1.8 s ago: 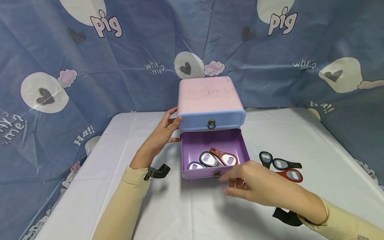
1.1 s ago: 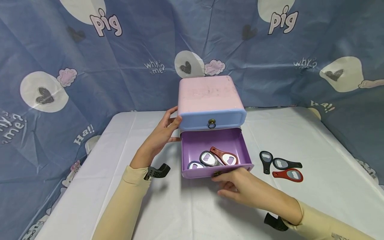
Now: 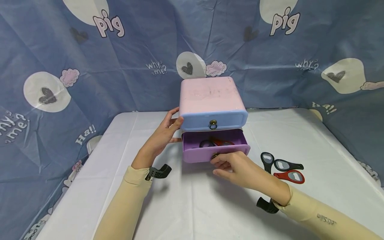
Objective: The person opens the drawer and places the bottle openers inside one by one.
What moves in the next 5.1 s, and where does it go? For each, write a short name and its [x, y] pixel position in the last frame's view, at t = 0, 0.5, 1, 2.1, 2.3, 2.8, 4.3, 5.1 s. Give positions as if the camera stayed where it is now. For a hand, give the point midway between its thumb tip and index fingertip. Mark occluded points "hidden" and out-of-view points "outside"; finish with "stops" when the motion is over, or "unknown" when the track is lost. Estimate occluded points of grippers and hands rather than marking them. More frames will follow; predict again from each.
purple drawer with ring pull: [215, 147] [212, 141] [212, 139] stops
purple drawer with ring pull: hidden [209, 151] [209, 151] [209, 151] [209, 151] [210, 150] [212, 160] [214, 168]
left hand: [179, 111] [179, 111] [179, 111] [179, 114] [181, 117] [181, 119] [178, 112] [178, 113]
right hand: [209, 169] [206, 155] [205, 152] [207, 159] [207, 161] [207, 162] [211, 180] [212, 197]

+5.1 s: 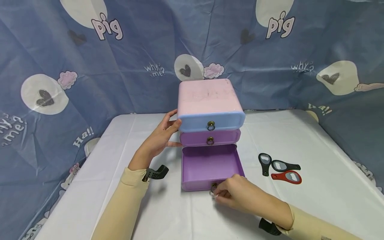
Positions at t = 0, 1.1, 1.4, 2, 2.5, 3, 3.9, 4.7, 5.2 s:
black bottle opener: [284, 166] [284, 166] [285, 165] [285, 166] [284, 166] [283, 165] [289, 163] [273, 144] [257, 141]
right hand: [211, 198] [284, 163] [291, 170] [293, 174] [284, 167] [280, 167] [285, 161] [269, 142] [255, 139]

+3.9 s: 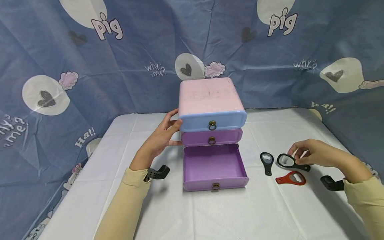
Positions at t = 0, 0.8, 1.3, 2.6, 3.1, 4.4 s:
black bottle opener: [292, 163] [275, 144] [259, 141] [216, 157] [206, 163] [199, 173]
right hand: [288, 160] [271, 142] [257, 138] [213, 153] [201, 159] [199, 166]

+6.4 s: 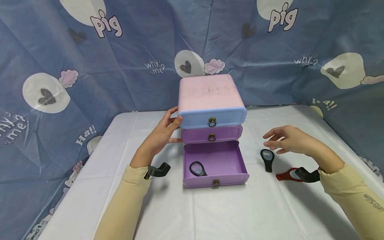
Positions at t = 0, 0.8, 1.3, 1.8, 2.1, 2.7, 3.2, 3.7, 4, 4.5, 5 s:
black bottle opener: [268, 159] [268, 159] [263, 158] [263, 159] [262, 157] [263, 153] [259, 146] [250, 148] [244, 150] [229, 153] [219, 158]
right hand: [259, 142] [261, 151] [254, 154] [254, 155] [254, 154] [255, 147] [250, 140] [242, 141] [234, 144] [221, 146] [210, 152]

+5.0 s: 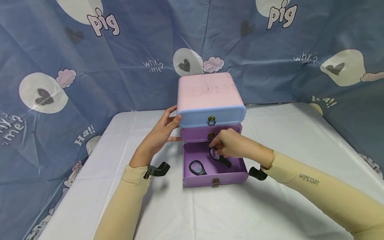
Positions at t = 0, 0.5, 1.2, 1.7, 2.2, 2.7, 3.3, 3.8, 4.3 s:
black bottle opener: [218, 157] [214, 161] [207, 164] stops
right hand: [209, 152] [205, 156] [202, 161] [211, 156] [240, 151] [275, 149] [294, 159] [293, 165] [294, 169]

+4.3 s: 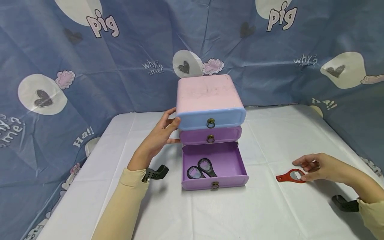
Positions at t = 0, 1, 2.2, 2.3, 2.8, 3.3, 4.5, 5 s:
red bottle opener: [292, 177] [292, 177] [277, 167] [275, 165] [267, 157] [254, 149] [239, 149] [232, 153]
right hand: [294, 172] [294, 175] [281, 166] [280, 164] [271, 155] [258, 148] [241, 147] [232, 151]

